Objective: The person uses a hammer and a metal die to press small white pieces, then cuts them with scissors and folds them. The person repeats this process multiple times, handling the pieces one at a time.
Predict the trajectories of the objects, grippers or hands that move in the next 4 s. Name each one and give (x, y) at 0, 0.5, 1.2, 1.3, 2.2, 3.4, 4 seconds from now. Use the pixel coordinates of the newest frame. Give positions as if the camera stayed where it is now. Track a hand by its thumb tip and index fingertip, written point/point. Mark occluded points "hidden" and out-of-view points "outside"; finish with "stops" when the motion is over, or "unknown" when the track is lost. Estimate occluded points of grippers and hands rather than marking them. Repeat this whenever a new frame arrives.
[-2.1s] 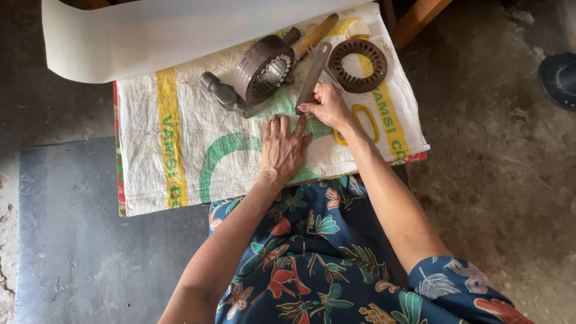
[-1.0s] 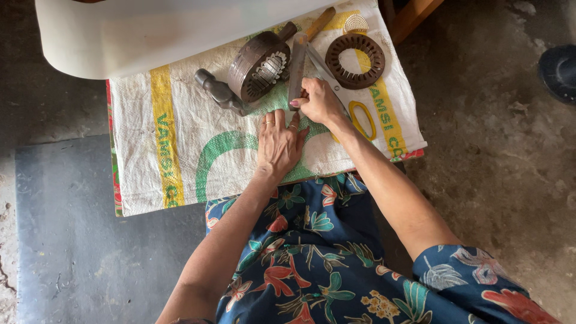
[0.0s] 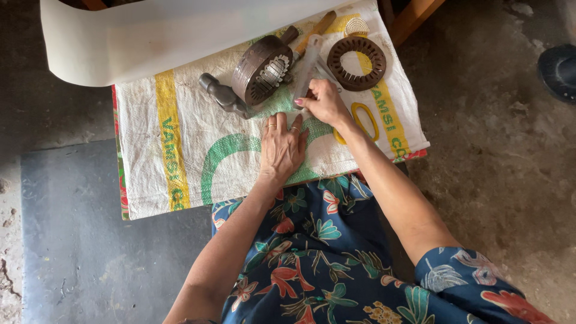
short steel ruler: (307, 71) (308, 76) (305, 91) (306, 92) (305, 108) (304, 113) (316, 77)
left hand: (306, 133)/(297, 115) (297, 131)/(276, 96) (298, 136)/(276, 85) (300, 134)/(277, 85) (296, 129)/(280, 92) (294, 130)/(282, 92) (294, 133)/(284, 87)
right hand: (297, 98)/(298, 95) (300, 108)/(302, 101) (303, 110)/(306, 110) (305, 110)/(305, 111) (315, 110)/(301, 107) (313, 112)/(304, 112) (311, 108)/(318, 95)

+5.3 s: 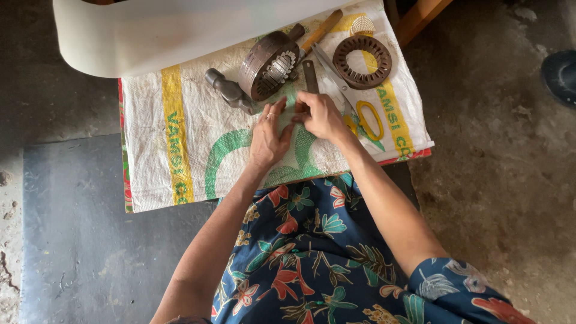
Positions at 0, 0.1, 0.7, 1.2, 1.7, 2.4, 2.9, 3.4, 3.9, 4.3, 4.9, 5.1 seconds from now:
small translucent white piece: (289, 117) (294, 115) (301, 105) (302, 107) (303, 104) (304, 108) (304, 107) (303, 108) (301, 110) (299, 108) stops
left hand: (289, 126)/(283, 95) (291, 122)/(290, 111) (294, 106)/(292, 108) (294, 112)/(293, 111) (295, 108)/(294, 109) (295, 112)/(295, 112) (300, 112)/(297, 112) (298, 111)/(295, 112) (294, 111)/(290, 115) (292, 114)/(290, 109) (302, 112)/(298, 111) (300, 109)/(298, 108)
right hand: (299, 117)/(300, 112) (303, 113)/(302, 109) (303, 107)/(303, 102) (302, 107)/(302, 105) (302, 106)/(301, 103) (302, 109)/(301, 110) (304, 108)/(301, 109) (306, 109)/(301, 110) (302, 112)/(298, 111) (300, 107)/(300, 111) (304, 100)/(305, 104) (305, 100)/(306, 104)

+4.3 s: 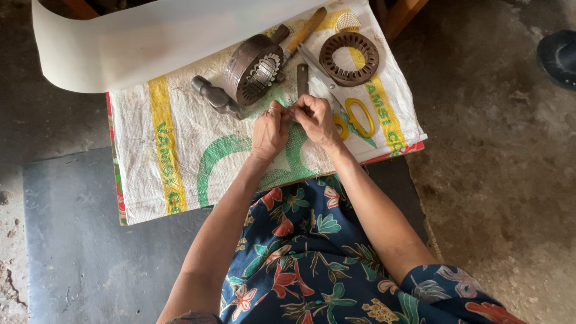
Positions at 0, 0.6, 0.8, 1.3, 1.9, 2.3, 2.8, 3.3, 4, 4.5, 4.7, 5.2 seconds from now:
short steel ruler: (302, 91) (302, 91) (302, 91) (302, 91) (302, 91) (302, 91) (302, 91) (302, 91) (301, 94) (299, 93) (302, 92) (325, 84)
left hand: (285, 116)/(282, 111) (295, 113)/(290, 112) (292, 110)/(290, 109) (282, 105)/(284, 109) (278, 106)/(277, 114) (283, 105)/(282, 113) (283, 106)/(281, 111) (281, 107)/(279, 111) (290, 107)/(287, 110) (293, 107)/(287, 100) (288, 113)/(286, 110) (298, 137)/(290, 121)
right hand: (292, 108)/(292, 113) (295, 101)/(296, 105) (296, 101)/(298, 105) (294, 109)/(292, 112) (288, 115)/(289, 115) (293, 112)/(292, 113) (288, 113)/(291, 113) (289, 113)/(290, 111) (307, 108)/(304, 106) (311, 113)/(318, 104) (309, 113)/(316, 106) (305, 106)/(309, 102)

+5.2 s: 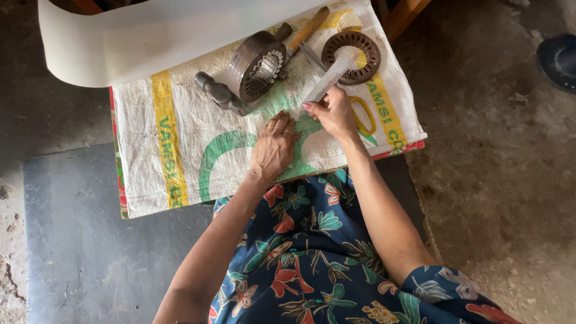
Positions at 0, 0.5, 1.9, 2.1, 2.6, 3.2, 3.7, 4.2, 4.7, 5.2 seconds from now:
short steel ruler: (327, 81) (318, 85) (303, 80) (303, 80) (304, 78) (304, 74) (319, 73) (309, 76) (318, 87) (322, 122)
left hand: (298, 134)/(291, 118) (295, 137)/(301, 118) (294, 138)/(296, 121) (293, 139)/(296, 121) (294, 138)/(296, 121) (293, 137)/(296, 120) (297, 133)/(295, 120) (289, 130)/(287, 118) (291, 120)/(291, 111) (285, 119)/(296, 105)
right hand: (306, 104)/(310, 100) (301, 111)/(304, 105) (294, 109)/(304, 103) (295, 109)/(306, 103) (293, 107)/(308, 102) (296, 102)/(308, 99) (302, 103)/(306, 100) (298, 105)/(310, 104) (304, 110)/(306, 108) (304, 118)/(304, 116)

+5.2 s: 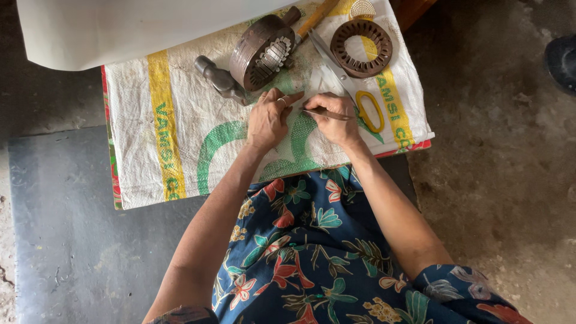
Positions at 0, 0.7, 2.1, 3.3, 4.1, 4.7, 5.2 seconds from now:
short steel ruler: (327, 113) (314, 126) (305, 124) (326, 74) (336, 70) (318, 70) (316, 72)
left hand: (289, 109)/(301, 95) (280, 114)/(299, 102) (281, 115)/(292, 105) (296, 115)/(290, 107) (289, 119)/(292, 104) (289, 128)/(300, 111) (297, 132)/(301, 113)
right hand: (309, 109)/(308, 106) (299, 114)/(305, 112) (299, 118)/(306, 115) (315, 106)/(321, 100) (317, 96)/(326, 93) (305, 99)/(310, 88) (305, 99)/(307, 94)

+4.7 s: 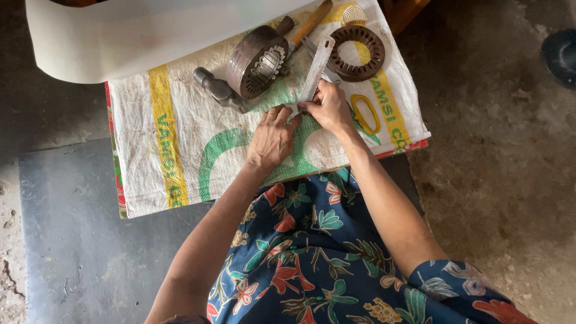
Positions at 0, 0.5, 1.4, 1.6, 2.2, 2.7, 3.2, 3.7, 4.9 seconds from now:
short steel ruler: (315, 73) (312, 76) (317, 68) (317, 68) (320, 64) (330, 64) (319, 78) (308, 120) (336, 100)
left hand: (288, 133)/(298, 115) (296, 135)/(299, 117) (297, 133)/(299, 115) (297, 132)/(298, 115) (298, 130)/(299, 114) (298, 130)/(298, 112) (288, 129)/(289, 96) (284, 129)/(278, 77) (297, 112)/(296, 97)
right hand: (303, 103)/(308, 92) (303, 103)/(305, 97) (307, 96)/(312, 95) (305, 95)/(311, 93) (302, 93)/(311, 92) (305, 89)/(308, 85) (303, 100)/(308, 98) (299, 115)/(304, 112) (320, 97)/(322, 96)

